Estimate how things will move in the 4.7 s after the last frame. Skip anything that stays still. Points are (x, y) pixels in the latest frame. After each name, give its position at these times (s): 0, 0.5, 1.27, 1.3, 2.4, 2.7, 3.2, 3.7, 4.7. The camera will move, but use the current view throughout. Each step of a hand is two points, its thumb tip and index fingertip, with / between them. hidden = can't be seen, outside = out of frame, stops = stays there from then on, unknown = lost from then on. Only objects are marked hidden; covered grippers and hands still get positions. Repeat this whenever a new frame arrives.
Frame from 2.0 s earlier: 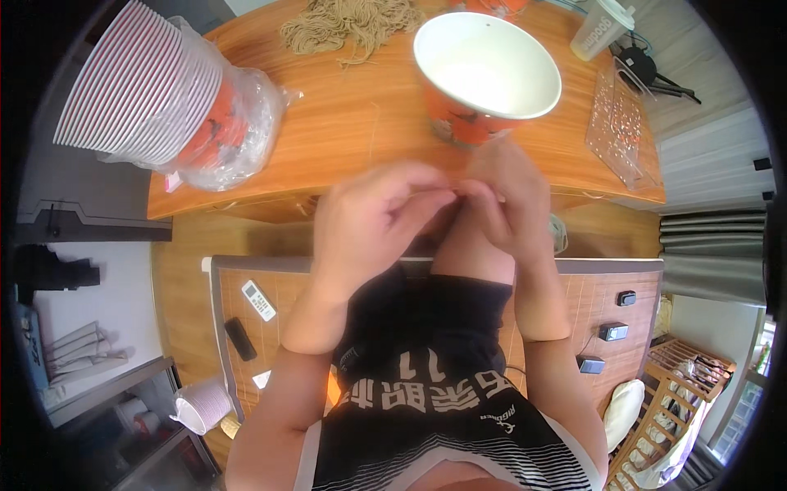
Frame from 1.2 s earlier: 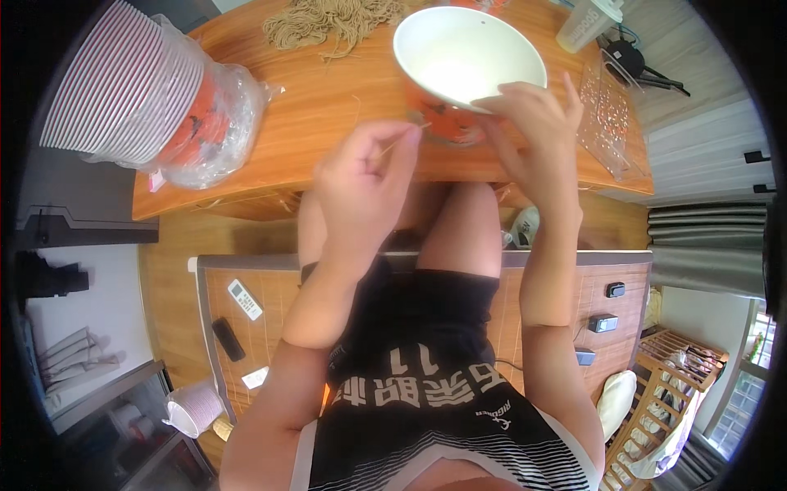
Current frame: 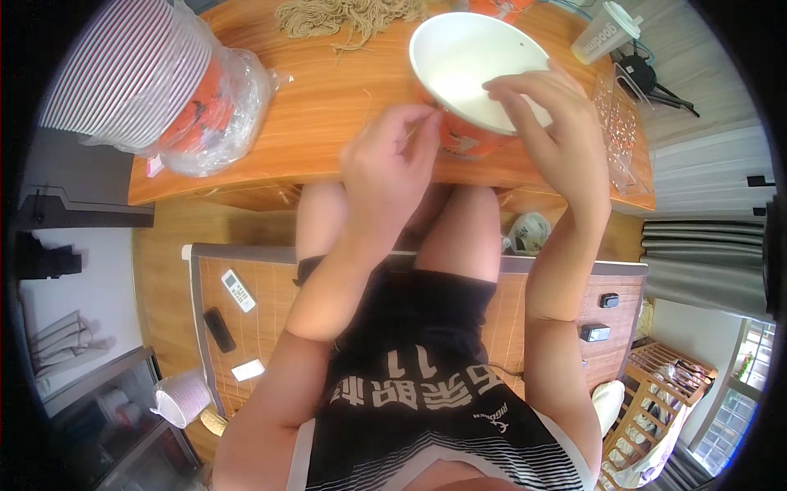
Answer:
orange paper bucket: (481, 81) (483, 80) (488, 85) (486, 86) (487, 87) (485, 88) (489, 87) (493, 92) (489, 85)
piece of jute twine: (438, 109) (447, 106) (437, 117) (435, 118) (440, 116) (440, 116) (452, 114) (464, 119) (464, 117)
left hand: (431, 116)/(425, 114) (441, 115)/(433, 113) (435, 106)/(442, 111) (435, 107)/(443, 111) (436, 117)/(437, 117) (436, 120)/(437, 120) (448, 126)/(444, 120) (450, 129)/(453, 118) (448, 130)/(453, 116)
right hand: (506, 93)/(501, 86) (472, 102)/(461, 99) (444, 141)/(451, 143) (444, 143)/(448, 142) (421, 138)/(418, 124) (433, 138)/(424, 122) (437, 136)/(435, 125) (479, 152)/(481, 136) (475, 129)/(471, 116)

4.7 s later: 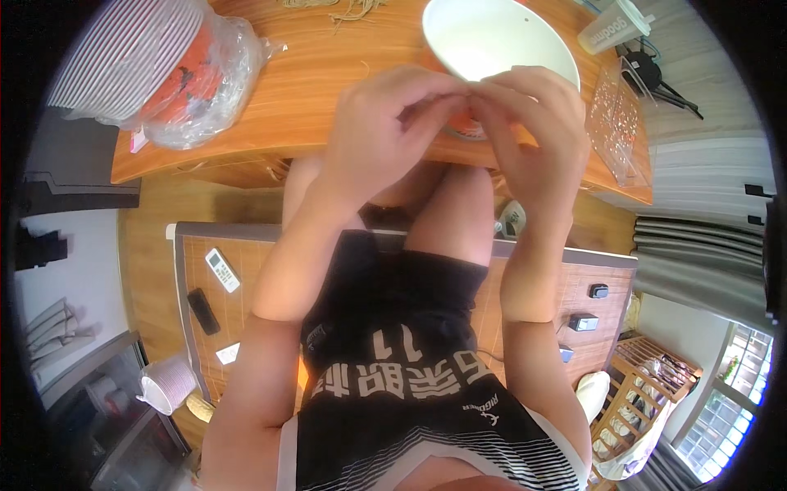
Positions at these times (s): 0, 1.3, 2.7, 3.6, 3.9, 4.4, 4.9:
orange paper bucket: (498, 59) (497, 61) (484, 65) (511, 66) (520, 68) stops
piece of jute twine: (470, 90) (479, 93) (425, 62) (450, 29) (428, 38) (438, 47) (444, 51)
left hand: (452, 102)/(458, 88) (459, 100)/(465, 79) (400, 4)/outside (278, 25)/outside (263, 63)/(361, 4) (261, 93)/(365, 29) (286, 92)/(374, 34)
right hand: (481, 103)/(478, 88) (493, 97)/(491, 91) (522, 124)/(509, 108) (571, 124)/(560, 103) (437, 175)/(460, 135) (396, 153)/(414, 112) (390, 171)/(399, 139)

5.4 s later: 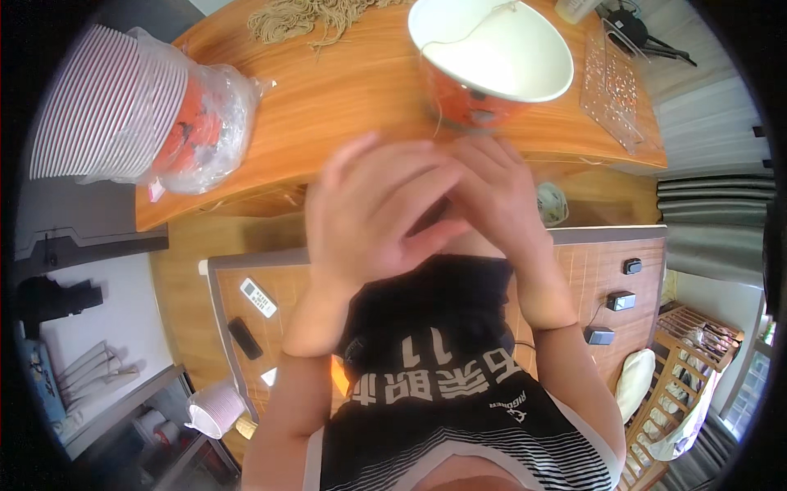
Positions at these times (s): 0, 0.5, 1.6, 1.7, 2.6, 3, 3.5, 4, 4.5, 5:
piece of jute twine: (427, 74) (428, 63) (433, 63) (431, 64) (436, 62) (436, 63) (435, 66) (431, 62) (432, 56) (424, 60)
left hand: (450, 201)/(437, 146) (454, 161)/(450, 152) (440, 112)/(438, 112) (439, 112)/(438, 113) (461, 98)/(453, 102) (462, 100)/(452, 107) (451, 109)/(447, 105) (441, 104)/(444, 95) (437, 97)/(440, 95) (423, 95)/(420, 94)
right hand: (450, 179)/(441, 164) (474, 156)/(478, 145) (492, 66)/(483, 64) (489, 69)/(479, 65) (486, 64)/(471, 59) (482, 87)/(468, 89) (489, 81)/(497, 81) (451, 120)/(456, 114) (423, 127)/(416, 103) (441, 123)/(437, 116)

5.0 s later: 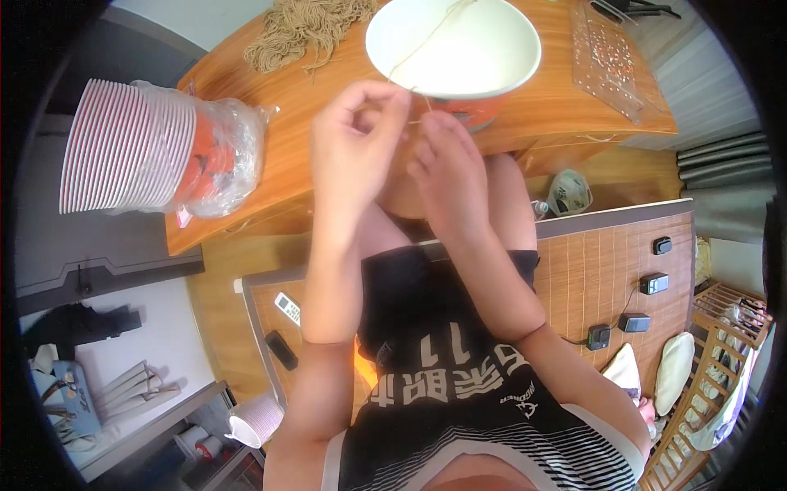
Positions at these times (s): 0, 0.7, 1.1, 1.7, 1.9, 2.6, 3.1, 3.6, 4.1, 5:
orange paper bucket: (454, 58) (446, 56) (448, 53) (456, 59) (455, 58) (460, 61) (478, 59) (476, 61) (472, 65) (456, 48)
piece of jute twine: (400, 66) (405, 64) (405, 63) (420, 69) (421, 70) (422, 59) (429, 62) (421, 63) (421, 69) (416, 34)
left hand: (405, 99)/(404, 99) (421, 103)/(429, 102) (431, 106)/(430, 98) (440, 117)/(442, 104) (443, 116)/(443, 103) (424, 102)/(428, 93) (436, 92)/(431, 81) (439, 95)/(434, 84) (417, 95)/(414, 89) (390, 81)/(381, 71)
right hand: (428, 123)/(424, 116) (423, 125)/(430, 115) (453, 125)/(459, 110) (459, 103)/(455, 94) (461, 103)/(454, 91) (455, 91)/(450, 82) (455, 80)/(456, 80) (457, 79)/(456, 79) (457, 89)/(448, 76) (499, 114)/(496, 88)

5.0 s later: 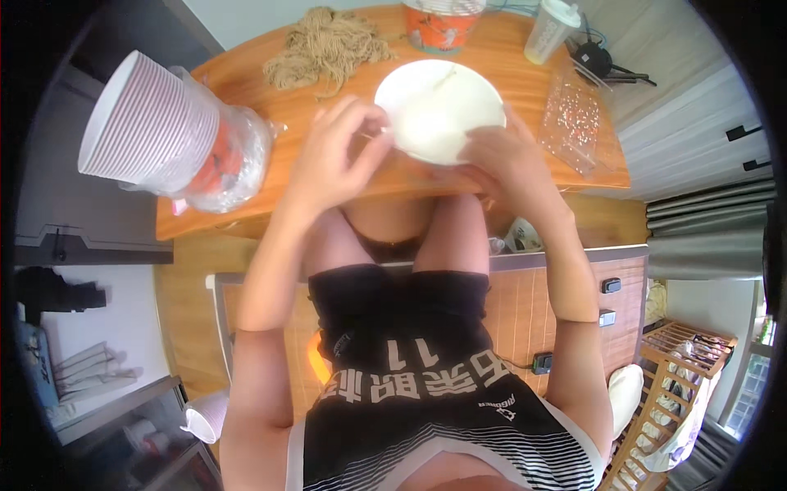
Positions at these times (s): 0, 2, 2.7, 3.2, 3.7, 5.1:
orange paper bucket: hidden (100, 102) (117, 77) (98, 73) hidden (435, 126)
stack of paper buckets in plastic wrap: (175, 137) (175, 137) (175, 137) (182, 129) (206, 140) (178, 132)
left hand: (385, 136)/(380, 127) (101, 105)/(92, 98) (104, 109)/(107, 100) (79, 97)/(79, 84) (61, 156)/(59, 157) (336, 99)/(336, 97)

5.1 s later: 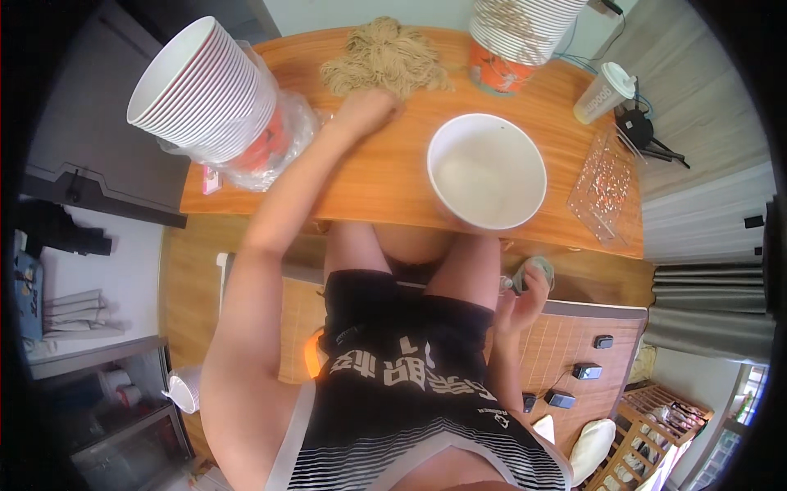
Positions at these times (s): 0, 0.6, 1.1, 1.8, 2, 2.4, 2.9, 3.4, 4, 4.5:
piece of jute twine: hidden (384, 188) (375, 203) (361, 228) (429, 256) (428, 250) (431, 257) (439, 257) (436, 233) (435, 218)
left hand: (390, 114)/(390, 112) (378, 269)/(377, 269) (384, 256)/(387, 254) (410, 261)/(413, 262) (414, 258)/(414, 239) (411, 255)/(414, 247) (423, 261)/(427, 248) (426, 259)/(430, 248) (429, 240)/(426, 233) (430, 224)/(425, 222)
right hand: (507, 289)/(525, 275) (462, 299)/(473, 288) (423, 288)/(429, 268) (427, 266)/(423, 260) (438, 255)/(444, 251) (448, 260)/(453, 247) (441, 260)/(444, 253) (451, 246)/(451, 258) (493, 221)/(493, 207) (463, 222)/(463, 208)

